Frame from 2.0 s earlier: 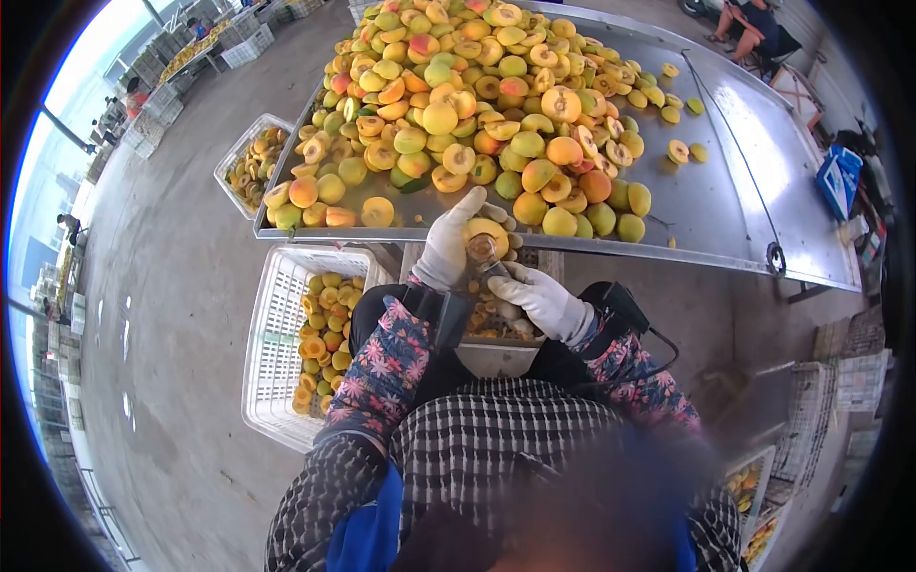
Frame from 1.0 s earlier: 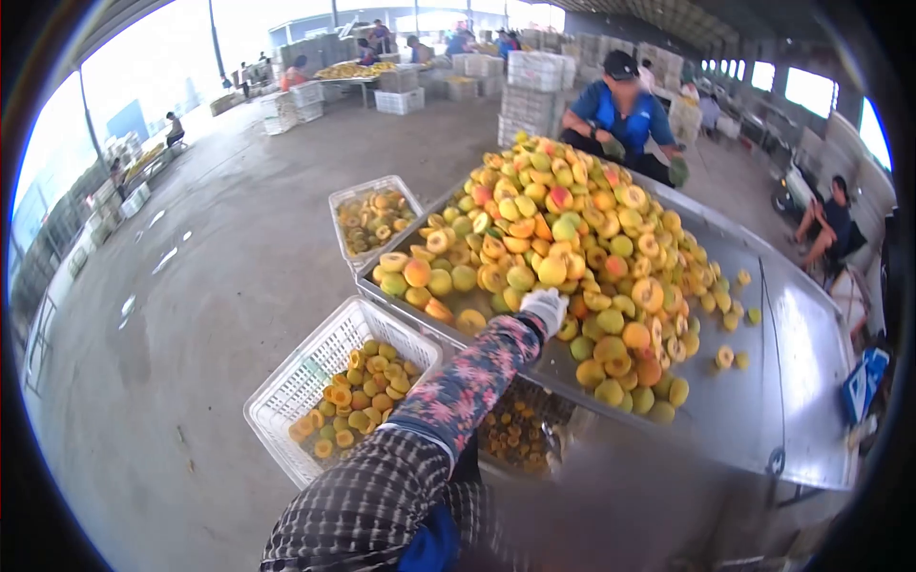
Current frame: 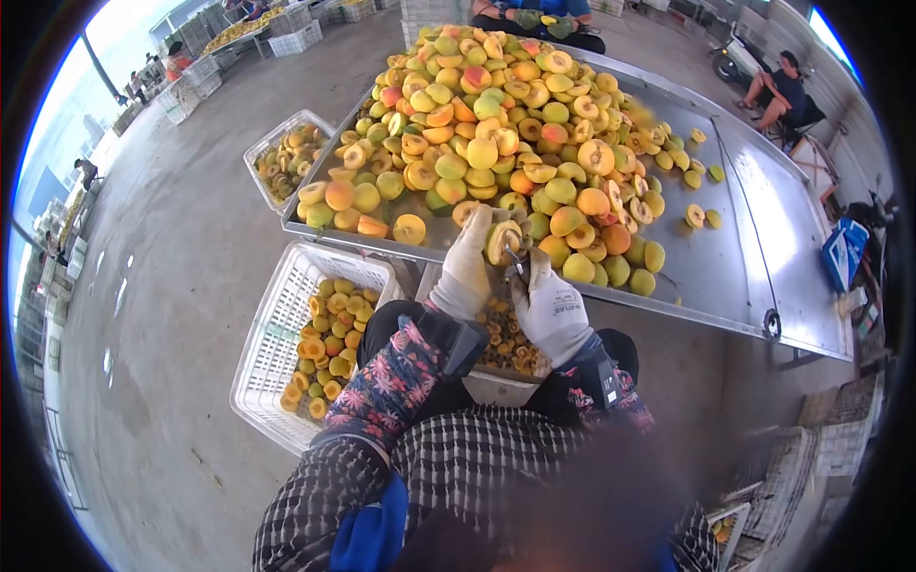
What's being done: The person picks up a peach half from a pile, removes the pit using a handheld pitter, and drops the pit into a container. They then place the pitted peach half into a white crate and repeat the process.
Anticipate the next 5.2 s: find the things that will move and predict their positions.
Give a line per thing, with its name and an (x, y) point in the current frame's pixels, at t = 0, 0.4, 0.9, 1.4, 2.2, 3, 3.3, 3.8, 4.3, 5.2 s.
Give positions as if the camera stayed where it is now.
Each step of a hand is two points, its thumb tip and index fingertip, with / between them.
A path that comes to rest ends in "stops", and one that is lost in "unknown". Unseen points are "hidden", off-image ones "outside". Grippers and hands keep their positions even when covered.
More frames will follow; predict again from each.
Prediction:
metal handheld pitter: (517, 265) (511, 274) hidden hidden (517, 301) (531, 307) (520, 293) (529, 312) (537, 329) (526, 275)
yellow peach half: (504, 242) (500, 259) (507, 265) (514, 277) (518, 281) (510, 264) (513, 265) hidden hidden hidden
orange peach half: (467, 214) (467, 214) (467, 214) (467, 214) (467, 214) (467, 214) (467, 214) (467, 214) (484, 220) (516, 256)
left hand: (478, 205)/(504, 212) (473, 215)/(499, 234) (489, 228)/(512, 252) (514, 236)/(525, 272) (517, 231)/(525, 264) (497, 219)/(516, 241) (495, 220)/(516, 240) (397, 212)/(382, 205) (491, 213)/(476, 209) (484, 225)/(515, 228)
right hand: (518, 283)/(532, 253) (508, 310)/(521, 278) (508, 318)/(513, 290) (515, 327)/(518, 305) (509, 320)/(511, 306) (532, 339)/(531, 317) (523, 318)/(532, 298) (555, 340)/(566, 328) (539, 347)/(551, 335) (520, 298)/(537, 282)

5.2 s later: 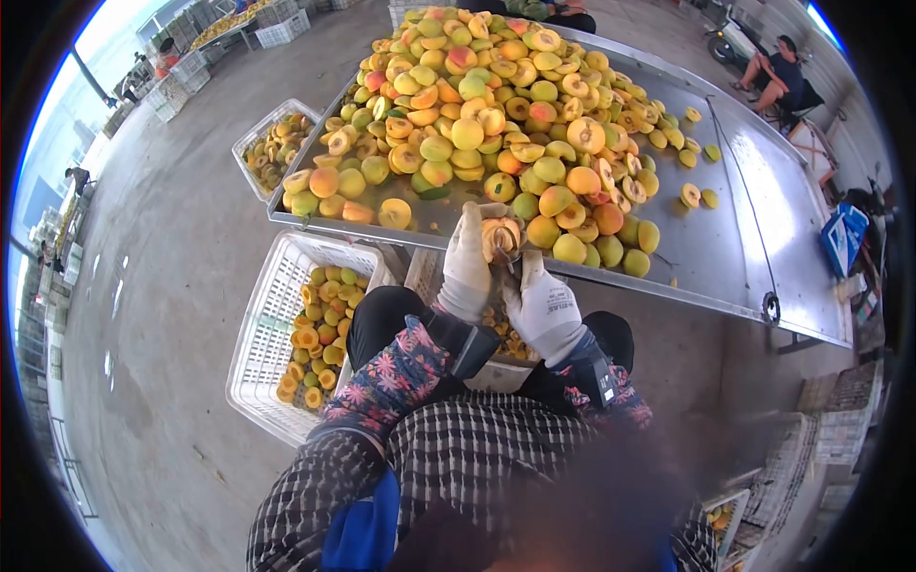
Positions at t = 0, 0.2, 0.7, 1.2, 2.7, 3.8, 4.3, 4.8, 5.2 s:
metal handheld pitter: (511, 257) (510, 261) (514, 274) (506, 279) hidden hidden hidden hidden hidden
orange peach half: (499, 237) (500, 241) (503, 242) (501, 262) (493, 225) hidden hidden hidden hidden
left hand: (464, 206)/(499, 209) (466, 209)/(501, 215) (482, 210)/(509, 219) (498, 217)/(518, 247) (494, 212)/(504, 221) (493, 226)/(503, 228) (496, 200)/(503, 212) (493, 213)/(506, 222) (493, 212)/(504, 221)
right hand: (506, 282)/(523, 265) (507, 291)/(523, 265) (508, 295)/(515, 269) (504, 295)/(495, 306) (495, 289)/(481, 288) (476, 259)/(467, 260) (467, 246)/(458, 247) (473, 250)/(463, 250) (486, 283)/(475, 281)

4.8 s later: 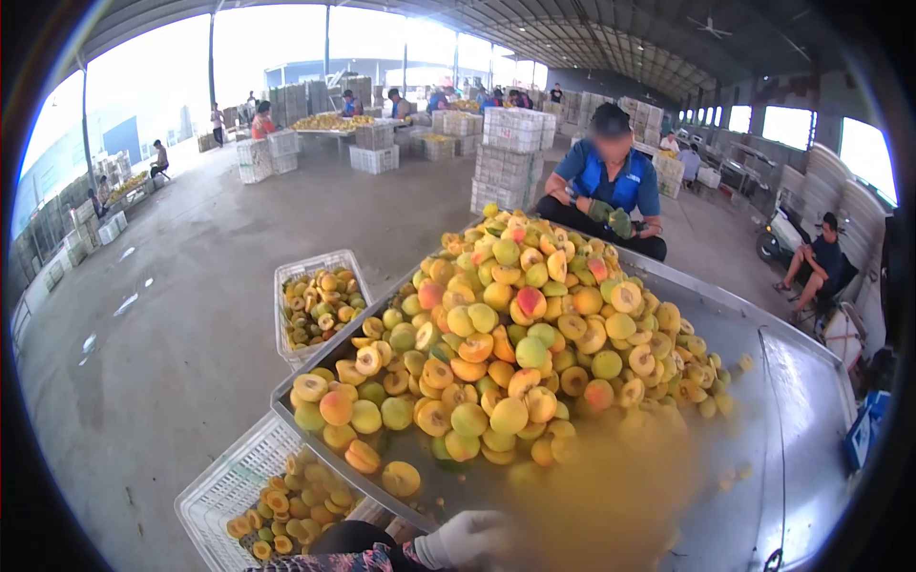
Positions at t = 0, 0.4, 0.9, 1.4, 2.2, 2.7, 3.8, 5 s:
orange peach half: hidden hidden (500, 537) (500, 537) (500, 538) (500, 537) outside hidden
left hand: (507, 531)/(518, 537) (507, 531)/(517, 537) (509, 532)/(516, 538) (510, 532)/(518, 537) (509, 532)/(516, 538) (509, 529)/(516, 537) (504, 552)/(513, 564) (446, 452)/(440, 431)
right hand: (474, 535)/(463, 531) (477, 563)/(466, 557) outside outside outside/(463, 571) outside outside outside

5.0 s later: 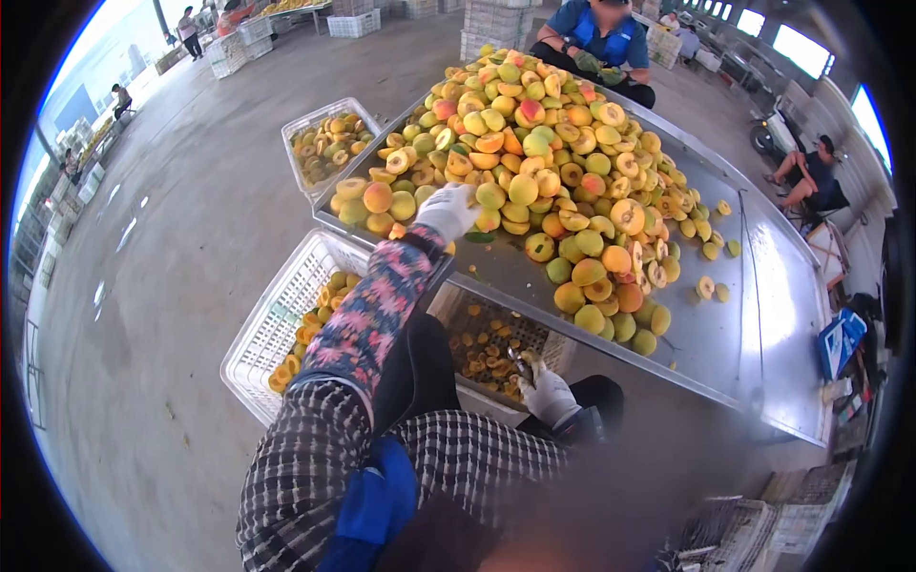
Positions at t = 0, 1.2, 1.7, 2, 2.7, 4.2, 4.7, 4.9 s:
metal handheld pitter: (520, 365) (547, 300) (551, 312) (541, 336) (535, 330) (562, 328) (555, 342) (548, 344)
yellow peach half: hidden (540, 277) (547, 288) (538, 305) (539, 304) (528, 298) hidden hidden
left hand: (480, 208)/(472, 195) (532, 265)/(545, 248) (537, 278)/(550, 270) (537, 271)/(548, 292) (525, 268)/(543, 286) (537, 265)/(536, 278) (490, 235)/(481, 201) (503, 236)/(497, 210)
right hand: (522, 381)/(529, 355) (539, 319)/(552, 310) (539, 340)/(546, 319) (540, 356)/(547, 330) (530, 348)/(539, 336) (560, 341)/(553, 348) (550, 357)/(547, 359) (543, 360)/(543, 363)

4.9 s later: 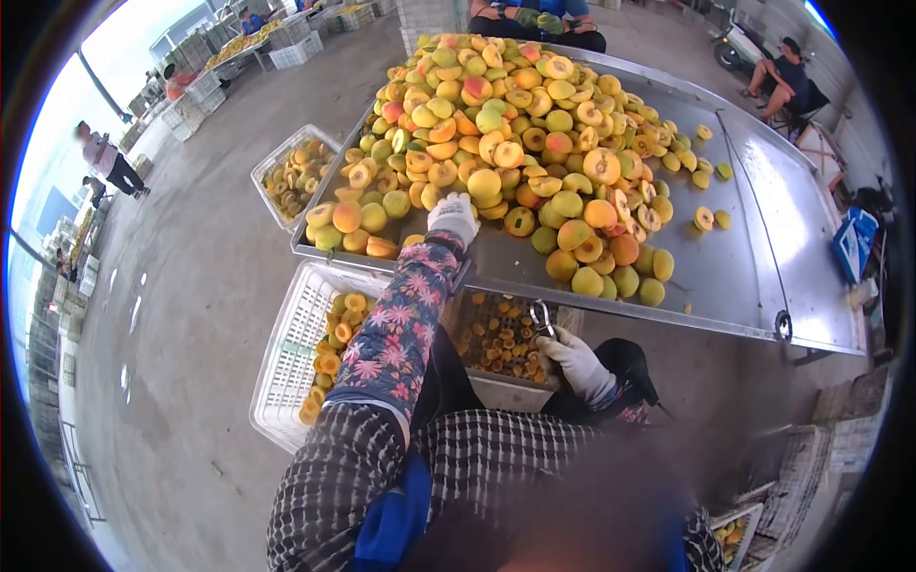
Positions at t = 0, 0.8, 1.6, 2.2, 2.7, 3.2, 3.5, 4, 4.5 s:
metal handheld pitter: (542, 320) (524, 288) (522, 299) (521, 306) (517, 311) (525, 319) (532, 317) (530, 310) (540, 336)
yellow-green peach half: (468, 224) (508, 268) (509, 276) (510, 280) (513, 284) (522, 295) (526, 298) (532, 289) hidden
left hand: (478, 221)/(465, 197) (478, 232)/(505, 237) (482, 244)/(513, 253) (502, 254)/(514, 261) (498, 252)/(512, 264) (521, 255)/(532, 273) (530, 257)/(536, 275) (528, 246)/(537, 262) (382, 220)/(372, 218)
right hand: (541, 338)/(542, 341) (523, 308)/(536, 294) (519, 317)/(520, 301) (522, 324)/(527, 299) (514, 334)/(516, 311) (524, 331)/(518, 338) (524, 337)/(531, 328) (537, 316)/(524, 332) (541, 351)/(541, 350)

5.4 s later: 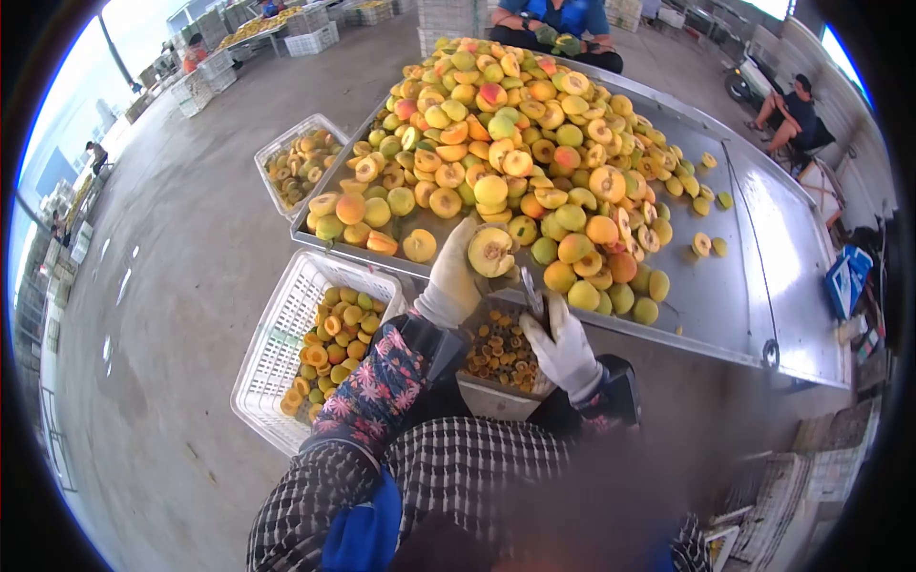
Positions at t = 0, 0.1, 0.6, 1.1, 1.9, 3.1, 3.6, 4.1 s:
metal handheld pitter: (532, 295) (528, 281) (525, 286) (534, 309) (515, 332) (542, 329) (537, 288) (548, 322)
green peach half: (491, 252) (504, 262) (516, 271) (524, 271) (512, 306) (516, 286) hidden hidden
left hand: (465, 223)/(500, 228) (478, 228)/(514, 236) (495, 239)/(523, 251) (518, 270)/(526, 249) (507, 249)/(528, 294) (493, 238)/(527, 258) (527, 275)/(537, 272) (394, 251)/(386, 235)
right hand: (527, 327)/(534, 302) (524, 314)/(537, 285) (530, 326)/(541, 292) (523, 331)/(530, 303) (511, 351)/(513, 325) (539, 340)/(553, 321) (527, 312)/(531, 302) (539, 340)/(542, 336)

